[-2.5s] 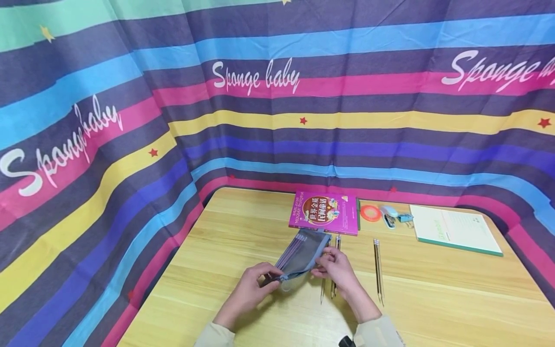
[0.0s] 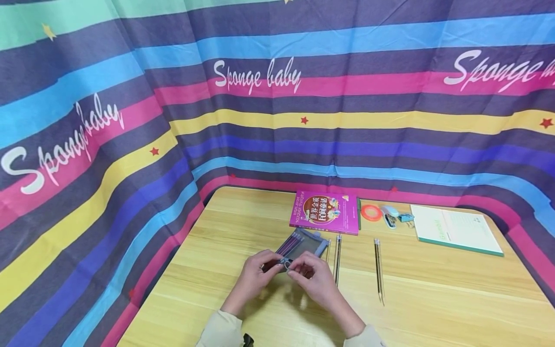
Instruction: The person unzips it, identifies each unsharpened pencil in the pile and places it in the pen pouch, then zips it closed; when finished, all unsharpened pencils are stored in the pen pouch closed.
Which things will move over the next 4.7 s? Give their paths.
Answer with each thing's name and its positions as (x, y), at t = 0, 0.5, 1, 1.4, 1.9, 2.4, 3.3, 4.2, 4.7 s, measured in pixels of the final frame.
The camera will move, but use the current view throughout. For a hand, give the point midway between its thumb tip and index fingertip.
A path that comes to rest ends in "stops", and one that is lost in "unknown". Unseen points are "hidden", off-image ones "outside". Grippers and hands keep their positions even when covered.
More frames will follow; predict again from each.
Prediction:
gray mesh zippered pen pouch: (301, 249) (301, 249) (299, 249) (298, 250) (294, 253) (290, 253) (286, 254) (283, 253) (280, 253)
left hand: (283, 268) (282, 269) (282, 273) (280, 275) (274, 275) (265, 273) (248, 267) (242, 263) (240, 263)
right hand: (287, 275) (294, 267) (294, 270) (297, 270) (301, 268) (309, 264) (322, 258) (326, 254) (318, 254)

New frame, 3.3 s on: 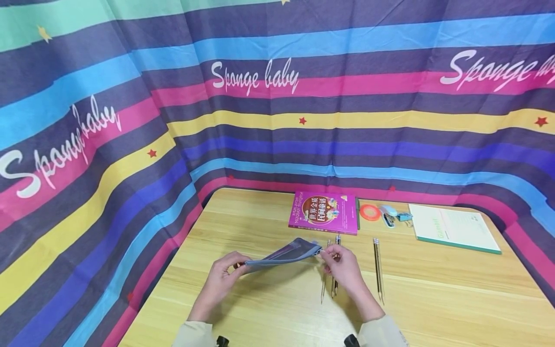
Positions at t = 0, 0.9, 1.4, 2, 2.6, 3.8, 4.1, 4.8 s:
left hand: (247, 268) (242, 265) (240, 264) (241, 258) stops
right hand: (322, 258) (325, 254) (317, 254) (314, 260) (313, 265) stops

